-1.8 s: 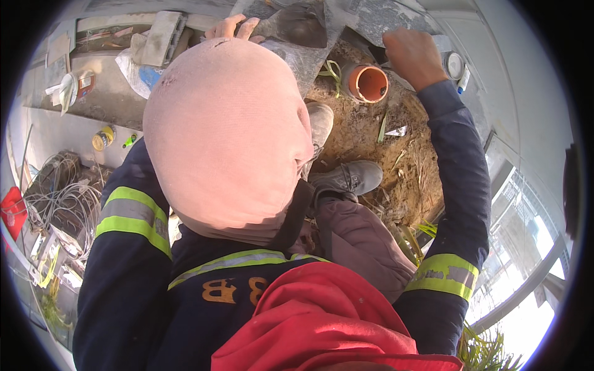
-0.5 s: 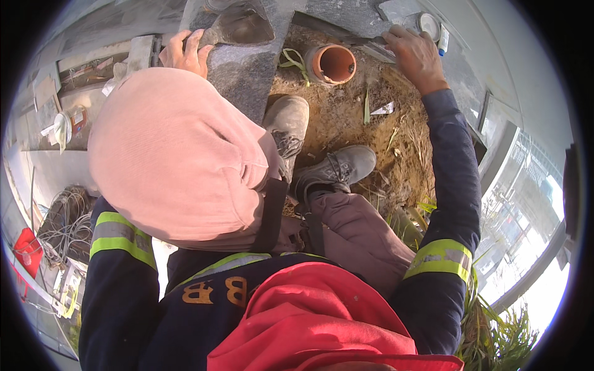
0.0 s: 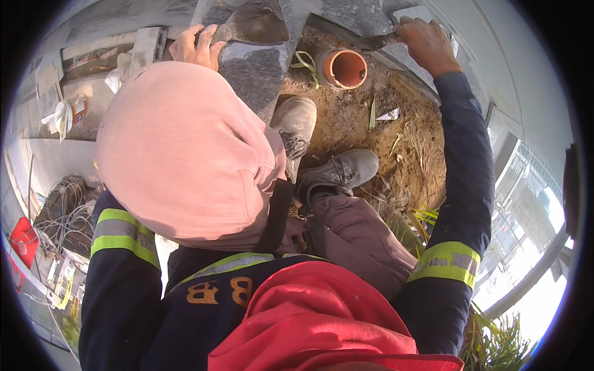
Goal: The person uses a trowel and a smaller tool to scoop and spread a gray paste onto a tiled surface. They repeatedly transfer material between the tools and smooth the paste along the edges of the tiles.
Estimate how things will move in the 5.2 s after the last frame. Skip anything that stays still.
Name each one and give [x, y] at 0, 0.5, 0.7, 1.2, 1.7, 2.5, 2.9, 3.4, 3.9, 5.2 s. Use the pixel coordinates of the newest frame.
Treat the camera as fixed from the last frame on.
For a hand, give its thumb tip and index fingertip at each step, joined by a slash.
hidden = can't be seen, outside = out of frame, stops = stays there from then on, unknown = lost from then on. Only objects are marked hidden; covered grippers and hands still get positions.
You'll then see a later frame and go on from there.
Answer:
wide-blade scraper trowel: [245, 27] [244, 27] [249, 25] [245, 24] [244, 24] [229, 26] outside [514, 155] [497, 140] [514, 135]
narrow putty knife: [384, 40] [388, 44] [421, 46] [375, 45] [370, 57] [425, 85] [504, 149] [506, 205] [509, 182] [497, 172]
left hand: [219, 42]/[216, 27] [218, 42]/[215, 27] [221, 41]/[218, 25] [218, 40]/[215, 26] [217, 42]/[214, 26] [206, 43]/[202, 28] outside [508, 152]/[486, 145] [480, 140]/[461, 133] [499, 141]/[474, 129]
right hand: [406, 37]/[399, 32] [405, 43]/[402, 39] [437, 52]/[434, 46] [383, 52]/[384, 45] [372, 70]/[379, 59] [421, 109]/[428, 97] [489, 159]/[497, 161] [509, 212]/[500, 197] [513, 191]/[493, 179] [495, 187]/[476, 179]

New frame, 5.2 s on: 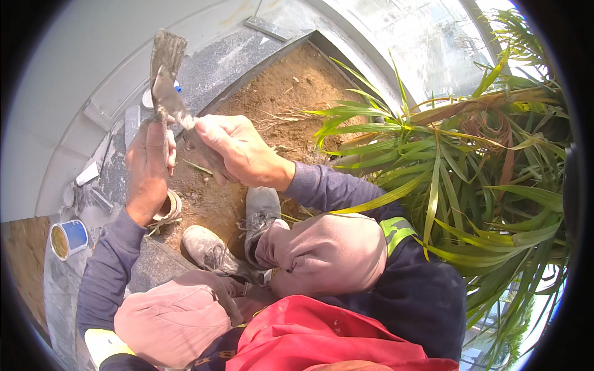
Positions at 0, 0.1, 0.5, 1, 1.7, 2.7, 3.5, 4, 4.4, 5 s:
wide-blade scraper trowel: [164, 79] [151, 83] [163, 78] [194, 88] [183, 89] [193, 100] [143, 102] [143, 93] [135, 85] [143, 88]
narrow putty knife: [184, 119] [218, 77] [223, 88] [226, 87] [231, 76] [220, 90] [222, 94] [185, 131] [166, 145] [179, 122]
left hand: [155, 121]/[172, 129] [141, 118]/[160, 123] [163, 119]/[168, 116] [186, 132]/[172, 120] [172, 127]/[163, 121] [176, 134]/[166, 128] [149, 132]/[145, 135] [171, 134]/[150, 112] [172, 129]/[147, 103] [173, 140]/[157, 105]
right hand: [200, 119]/[200, 144] [227, 83]/[218, 105] [220, 102]/[225, 103] [218, 108]/[217, 99] [230, 96]/[228, 96] [212, 122]/[217, 88] [229, 105]/[228, 103] [196, 136]/[190, 151] [178, 149]/[166, 165] [188, 132]/[179, 151]

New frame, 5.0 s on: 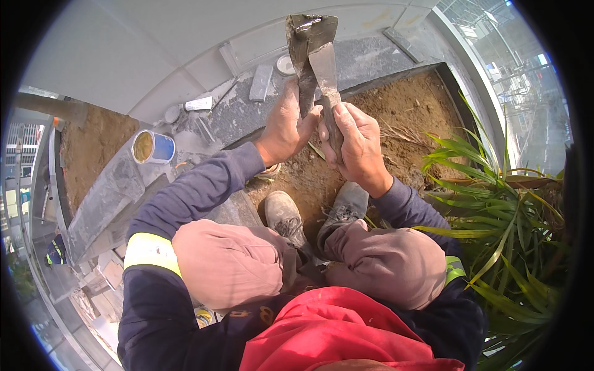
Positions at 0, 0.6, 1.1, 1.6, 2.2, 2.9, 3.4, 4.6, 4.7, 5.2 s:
wide-blade scraper trowel: [302, 54] [295, 52] [293, 48] [297, 62] [191, 102] [191, 193] [193, 192] stops
narrow putty knife: [330, 96] [320, 100] [313, 99] [323, 93] [358, 100] [288, 98] [269, 114] [299, 106] [298, 107] [304, 91]
left hand: [315, 109]/[310, 73] [316, 114]/[307, 81] [315, 116]/[301, 82] [306, 112]/[298, 79] [209, 111]/[203, 112] [209, 203]/[207, 204] stops
right hand: [336, 107]/[320, 120] [327, 107]/[316, 124] [322, 109]/[306, 126] [330, 104]/[316, 118] [367, 111]/[361, 100] [296, 96]/[284, 89] [275, 109]/[270, 101] [305, 108]/[299, 98] [302, 108]/[296, 99] [308, 92]/[307, 83]

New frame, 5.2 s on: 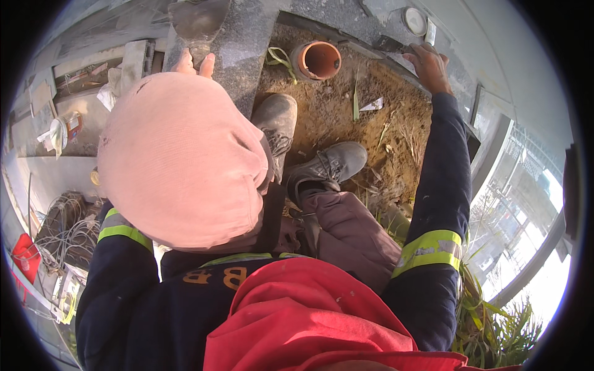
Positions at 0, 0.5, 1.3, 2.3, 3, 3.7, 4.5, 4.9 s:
narrow putty knife: [401, 48] [347, 52] [386, 62] [390, 77] [408, 65] [397, 38] [402, 50] [424, 42]
right hand: [404, 54]/[410, 46] [347, 61]/[358, 57] [385, 70]/[395, 67] [391, 82]/[386, 83] [417, 65]/[415, 57] [401, 28]/[406, 31] [415, 46]/[414, 46] [428, 44]/[429, 40]

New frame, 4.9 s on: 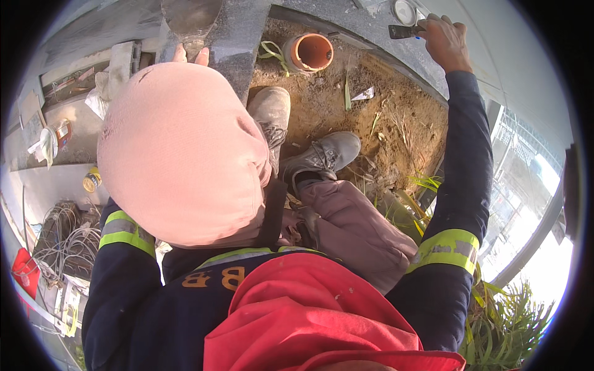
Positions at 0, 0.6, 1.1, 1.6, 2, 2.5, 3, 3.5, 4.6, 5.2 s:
wide-blade scraper trowel: [192, 23] [184, 20] [183, 22] [185, 20] [184, 22] [186, 22] [187, 22] [190, 23] [184, 22] [180, 20]
narrow putty knife: [413, 32] [334, 44] [367, 54] [388, 66] [381, 64] [383, 47] [378, 46] [381, 46] [364, 60] [358, 57]
right hand: [417, 33]/[418, 29] [336, 55]/[344, 50] [366, 65]/[374, 60] [388, 74]/[395, 68] [384, 73]/[388, 69] [387, 50]/[389, 45] [388, 55]/[387, 49] [385, 50]/[389, 50] [367, 68]/[356, 65] [357, 62]/[349, 54]

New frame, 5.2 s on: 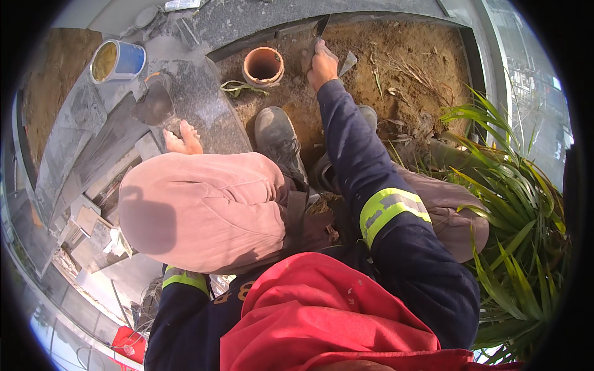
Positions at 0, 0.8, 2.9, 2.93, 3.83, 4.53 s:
wide-blade scraper trowel: [158, 109] [160, 107] [162, 106] [159, 107] [208, 42] [159, 37]
narrow putty knife: [317, 37] [322, 32] [342, 11] [343, 2] [217, 20] [205, 71]
left hand: [183, 121]/[180, 124] [184, 120]/[182, 122] [185, 122]/[174, 123] [183, 123]/[171, 124] [199, 82]/[218, 69] [146, 87]/[189, 77]
right hand: [319, 41]/[310, 40] [321, 35]/[312, 34] [341, 20]/[327, 17] [346, 11]/[330, 8] [224, 41]/[222, 28] [237, 42]/[225, 73]

